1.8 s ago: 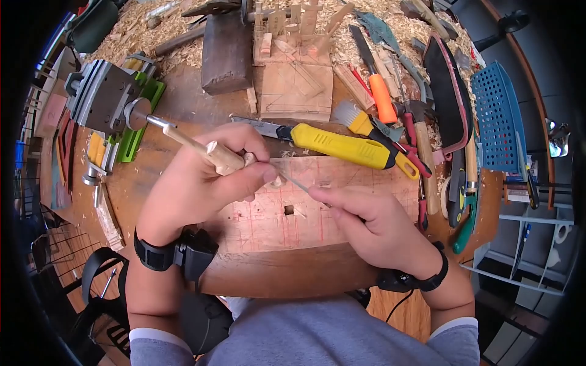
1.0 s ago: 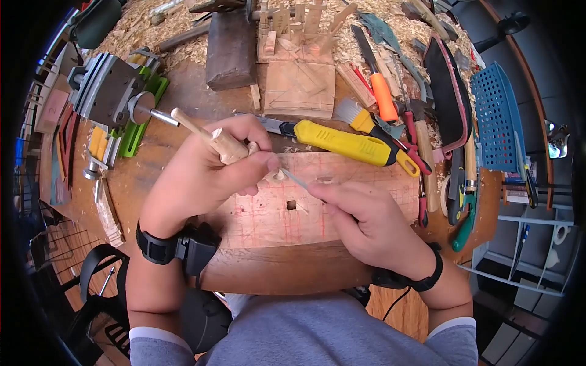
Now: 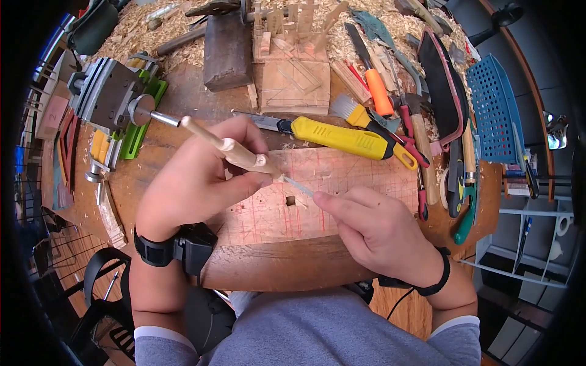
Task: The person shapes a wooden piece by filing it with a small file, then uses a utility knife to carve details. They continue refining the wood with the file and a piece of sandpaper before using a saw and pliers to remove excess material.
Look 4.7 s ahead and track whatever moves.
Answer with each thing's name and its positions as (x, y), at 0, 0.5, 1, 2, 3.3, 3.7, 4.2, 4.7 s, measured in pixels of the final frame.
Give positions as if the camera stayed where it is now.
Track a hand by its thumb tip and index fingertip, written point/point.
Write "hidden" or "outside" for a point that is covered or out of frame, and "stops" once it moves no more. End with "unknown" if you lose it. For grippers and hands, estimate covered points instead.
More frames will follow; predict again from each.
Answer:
carved wooden piece: (240, 156) (282, 167) (249, 202) (243, 198) (285, 201) (315, 205) (295, 209) (291, 217)
small metal file: (306, 190) (304, 187) (317, 199) (310, 203) (316, 201) (333, 197) hidden hidden
left hand: (264, 183)/(254, 162) (282, 192)/(272, 177) (271, 203)/(263, 190) (265, 201)/(269, 197) (289, 200)/(297, 194) (296, 201)/(306, 193) (290, 207)/(296, 198) (290, 210)/(293, 200)
right hand: (347, 220)/(322, 198) (339, 222)/(315, 194) (351, 230)/(330, 207) (346, 220)/(327, 209) (351, 212)/(335, 206) (351, 212)/(325, 205) (350, 210)/(325, 204) (341, 208)/(324, 206)

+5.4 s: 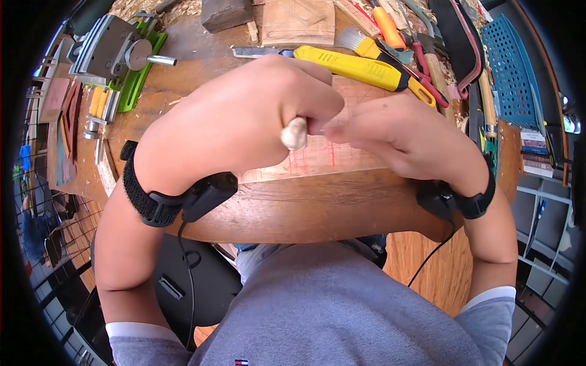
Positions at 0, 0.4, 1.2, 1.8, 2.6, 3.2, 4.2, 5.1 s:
carved wooden piece: (296, 134) (296, 134) (248, 113) (242, 113) (242, 112) (250, 99) (275, 111) (278, 112)
small metal file: hidden hidden (326, 134) (324, 136) (328, 140) (341, 124) (321, 139) (315, 130)
left hand: (290, 130)/(292, 117) (289, 130)/(296, 118) (287, 125)/(275, 121) (274, 124)/(270, 118) (279, 119)/(267, 117) (260, 120)/(274, 91) (263, 124)/(271, 111) (265, 120)/(270, 109)
right hand: (354, 143)/(337, 138) (350, 141)/(331, 135) (373, 153)/(348, 143) (368, 153)/(341, 142) (367, 158)/(346, 146) (370, 142)/(350, 127) (366, 158)/(344, 147) (371, 155)/(348, 138)

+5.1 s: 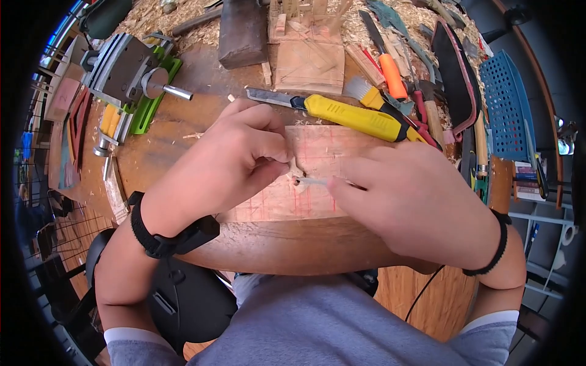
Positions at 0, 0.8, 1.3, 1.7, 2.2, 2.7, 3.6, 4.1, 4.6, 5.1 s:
carved wooden piece: (289, 162) (290, 165) (291, 165) (295, 163) (298, 172) (297, 168) (309, 165) (364, 187) (354, 111) (356, 125)
small metal file: (321, 182) (331, 189) (321, 181) (340, 158) (330, 168) (341, 158) (357, 169) (367, 168) (359, 163) (352, 160)
left hand: (276, 168)/(282, 159) (276, 166)/(282, 159) (277, 168)/(283, 162) (277, 166)/(285, 154) (293, 193)/(294, 170) (292, 187)/(288, 172) (294, 182)/(304, 161) (355, 179)/(384, 146) (351, 133)/(352, 130) (357, 143)/(358, 137)
right hand: (368, 207)/(350, 191) (376, 204)/(361, 195) (356, 195)/(340, 187) (370, 188)/(350, 173) (356, 203)/(342, 177) (365, 196)/(350, 170) (396, 194)/(376, 179) (394, 191)/(381, 177) (387, 189)/(369, 173) (380, 177)/(365, 169)

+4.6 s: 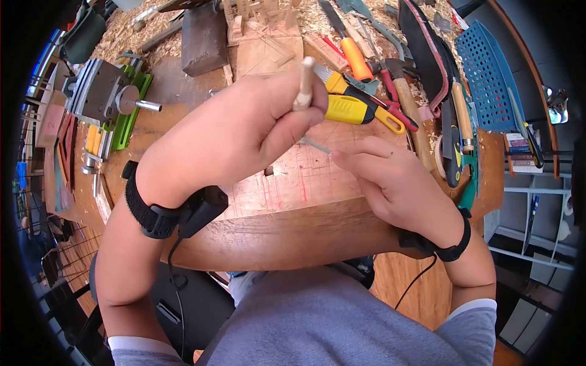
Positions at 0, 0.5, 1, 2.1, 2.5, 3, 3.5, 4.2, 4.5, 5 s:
carved wooden piece: (303, 96) (306, 110) (308, 105) (296, 70) (304, 75) (290, 72) (281, 73) (269, 77) (261, 84) (249, 107)
small metal file: (323, 149) (316, 147) (307, 162) (321, 138) (318, 139) (321, 141) (320, 140) (321, 139) (317, 142) (316, 150)
left hand: (302, 119)/(304, 116) (309, 128)/(312, 122) (307, 122)/(307, 116) (318, 60)/(304, 83) (319, 73)/(311, 83) (307, 69)/(302, 79) (297, 65)/(295, 78) (280, 63)/(283, 80) (268, 68)/(275, 79) (250, 94)/(256, 92)
right hand: (357, 172)/(335, 158) (347, 161)/(330, 155) (346, 173)/(328, 165) (371, 156)/(343, 143) (362, 154)/(340, 147) (363, 156)/(339, 146) (361, 157)/(336, 146) (361, 162)/(336, 146) (356, 164)/(333, 149) (352, 176)/(332, 161)

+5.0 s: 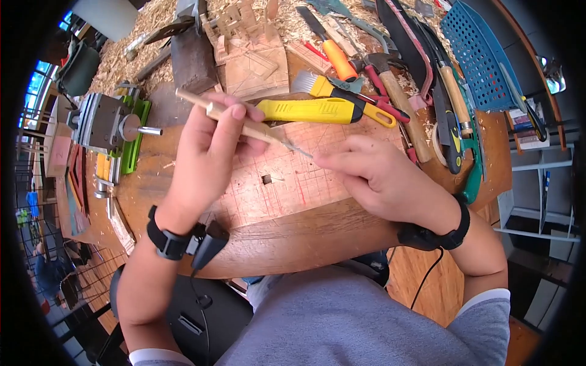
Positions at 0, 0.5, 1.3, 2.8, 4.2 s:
carved wooden piece: (238, 123) (238, 141) (235, 144) (240, 142) (252, 176)
small metal file: (308, 155) (314, 165) (312, 163) (328, 172) (322, 187)
left hand: (237, 111)/(243, 108) (241, 133)/(245, 124) (233, 138)/(239, 126) (224, 133)/(237, 121) (256, 195)/(259, 169)
right hand: (345, 175)/(324, 163) (347, 187)/(325, 175) (350, 183)/(330, 174) (363, 196)/(346, 183) (351, 205)/(331, 197)

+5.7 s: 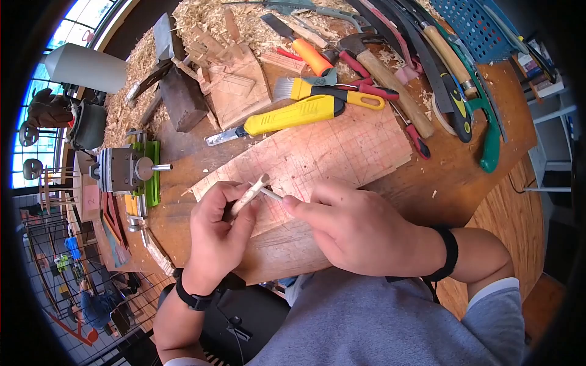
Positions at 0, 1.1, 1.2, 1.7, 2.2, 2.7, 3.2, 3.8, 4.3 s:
carved wooden piece: (245, 200) (222, 181) (221, 177) (216, 194) (228, 165) (241, 166) (211, 176) (231, 177) (226, 173)
small metal file: (278, 198) (288, 212) (291, 206) (267, 192) (236, 171) (229, 164) (281, 190) (222, 180) (232, 180)
left hand: (253, 205)/(249, 195) (233, 187)/(233, 177) (228, 187)/(234, 174) (203, 205)/(221, 180) (228, 180)/(243, 154) (233, 179)/(255, 155) (195, 179)/(230, 148) (217, 194)/(249, 159) (218, 187)/(250, 157)
right hand: (317, 226)/(292, 200) (331, 235)/(304, 214) (342, 232)/(311, 213) (319, 201)/(284, 191) (286, 195)/(250, 180) (281, 192)/(247, 175) (324, 213)/(288, 193) (269, 213)/(238, 195) (272, 209)/(246, 189)

